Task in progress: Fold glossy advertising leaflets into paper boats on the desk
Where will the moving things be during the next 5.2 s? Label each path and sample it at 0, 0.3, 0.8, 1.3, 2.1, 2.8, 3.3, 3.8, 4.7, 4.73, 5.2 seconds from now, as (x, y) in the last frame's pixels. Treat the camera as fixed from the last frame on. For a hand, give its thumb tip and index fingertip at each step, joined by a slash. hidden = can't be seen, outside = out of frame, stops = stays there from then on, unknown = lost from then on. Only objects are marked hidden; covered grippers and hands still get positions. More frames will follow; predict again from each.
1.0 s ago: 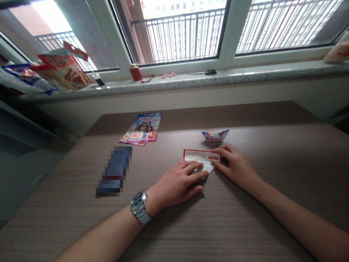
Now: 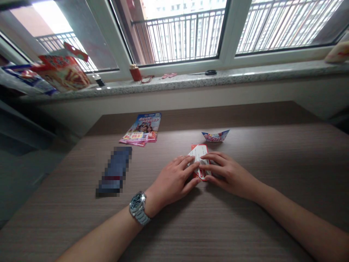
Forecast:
left hand: (199, 180)/(202, 164) (201, 186)/(202, 169) (192, 179)/(199, 165) (194, 173)/(198, 166) (193, 167)/(197, 161) (192, 166)/(197, 162) (195, 170)/(202, 164) (196, 173)/(203, 164) stops
right hand: (207, 177)/(198, 169) (211, 167)/(203, 159) (212, 169)/(205, 166) (211, 172)/(204, 169) (211, 167)/(206, 165) (209, 168)/(200, 162) (208, 168)/(199, 163) (209, 168)/(199, 162) (209, 170)/(199, 165) stops

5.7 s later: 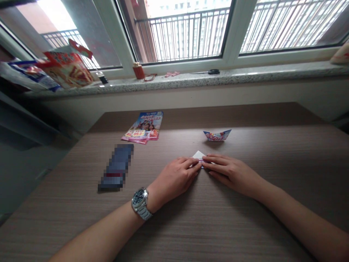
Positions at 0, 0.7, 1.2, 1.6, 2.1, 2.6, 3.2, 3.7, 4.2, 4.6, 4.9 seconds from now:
glossy leaflet folded into a triangle: (200, 160) (200, 160) (203, 162) (205, 170) (206, 171) stops
left hand: (198, 174)/(205, 165) (199, 176)/(206, 165) (204, 183)/(208, 170) (207, 189)/(210, 178) (209, 194)/(211, 177) (207, 190)/(211, 177) (206, 189)/(211, 177) stops
right hand: (211, 172)/(200, 166) (212, 170)/(201, 165) (214, 169)/(205, 164) (216, 173)/(205, 169) (215, 173)/(205, 169) (215, 173)/(205, 170) (215, 173)/(204, 170) (215, 173)/(205, 168) stops

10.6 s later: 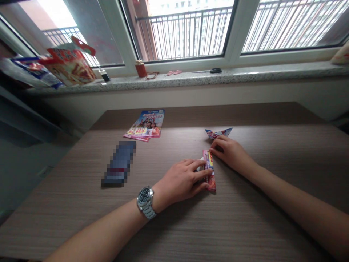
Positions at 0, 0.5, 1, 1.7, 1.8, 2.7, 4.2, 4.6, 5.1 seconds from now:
glossy leaflet folded into a triangle: (208, 170) (208, 169) (208, 169) (202, 159) stops
left hand: (209, 185)/(214, 173) (208, 184)/(214, 173) (209, 182)/(214, 171) (204, 173)/(207, 160) (203, 171)/(207, 159) (202, 170)/(206, 159) (197, 166)/(204, 158) (200, 167)/(205, 159) (200, 167)/(206, 158)
right hand: (211, 149)/(213, 151) (212, 151)/(214, 153) (212, 158)/(214, 160) (206, 156)/(210, 157) (206, 154)/(209, 156) (210, 175)/(215, 176) (211, 173)/(214, 173) (208, 157)/(211, 159) (206, 155)/(210, 156)

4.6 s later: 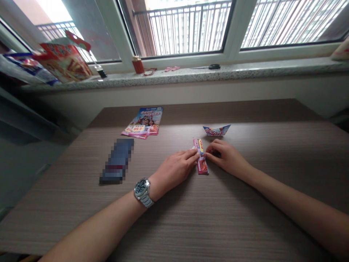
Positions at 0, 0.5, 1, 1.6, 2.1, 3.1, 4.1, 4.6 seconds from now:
left hand: (197, 164)/(202, 155) (197, 164)/(203, 155) (200, 167)/(203, 155) (204, 170)/(204, 157) (202, 169)/(202, 156) (196, 162)/(196, 160) (192, 158)/(197, 155) (197, 163)/(198, 161)
right hand: (205, 154)/(208, 156) (204, 152)/(208, 153) (207, 167)/(211, 166) (205, 156)/(209, 157) (200, 141)/(204, 142) (208, 162)/(203, 157) (205, 165)/(199, 158) (208, 163)/(204, 162)

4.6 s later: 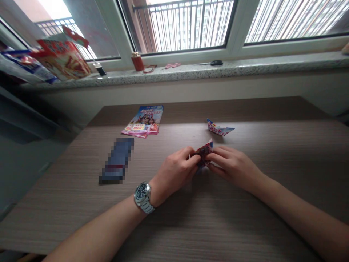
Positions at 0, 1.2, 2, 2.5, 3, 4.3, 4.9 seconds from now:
glossy leaflet folded into a triangle: (202, 154) (205, 154) (204, 155) (203, 150) (205, 153) (202, 159) (199, 161)
left hand: (198, 163)/(199, 162) (196, 164)/(199, 163) (196, 157)/(195, 152) (202, 162)/(201, 155) (199, 161)/(200, 159) (198, 159)/(199, 156) (197, 159)/(199, 157)
right hand: (209, 164)/(205, 163) (214, 162)/(208, 161) (210, 157)/(216, 153) (210, 155)/(218, 152) (213, 152)/(212, 151) (205, 159)/(202, 150) (207, 161)/(197, 154)

